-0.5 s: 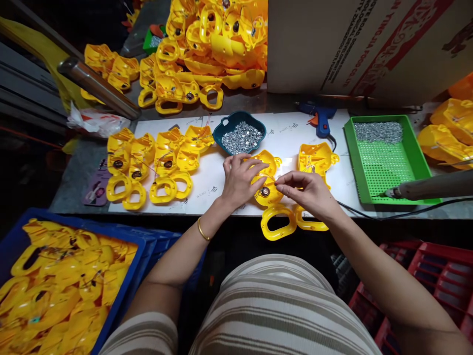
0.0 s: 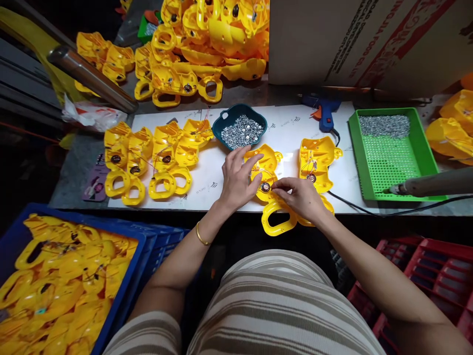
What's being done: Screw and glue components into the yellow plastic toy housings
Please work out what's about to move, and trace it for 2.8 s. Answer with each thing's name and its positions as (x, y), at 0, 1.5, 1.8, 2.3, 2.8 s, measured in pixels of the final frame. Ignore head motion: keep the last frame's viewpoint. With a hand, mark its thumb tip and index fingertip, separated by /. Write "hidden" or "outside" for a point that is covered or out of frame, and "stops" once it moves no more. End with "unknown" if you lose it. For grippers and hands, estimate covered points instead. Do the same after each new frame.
left hand: (259, 173)/(261, 158) (269, 213)/(258, 182) (252, 187)/(243, 182) (259, 180)/(256, 186) (257, 181)/(254, 187)
right hand: (275, 190)/(269, 189) (276, 210)/(270, 197) (268, 181)/(269, 174) (265, 180)/(263, 178) (261, 179)/(260, 179)

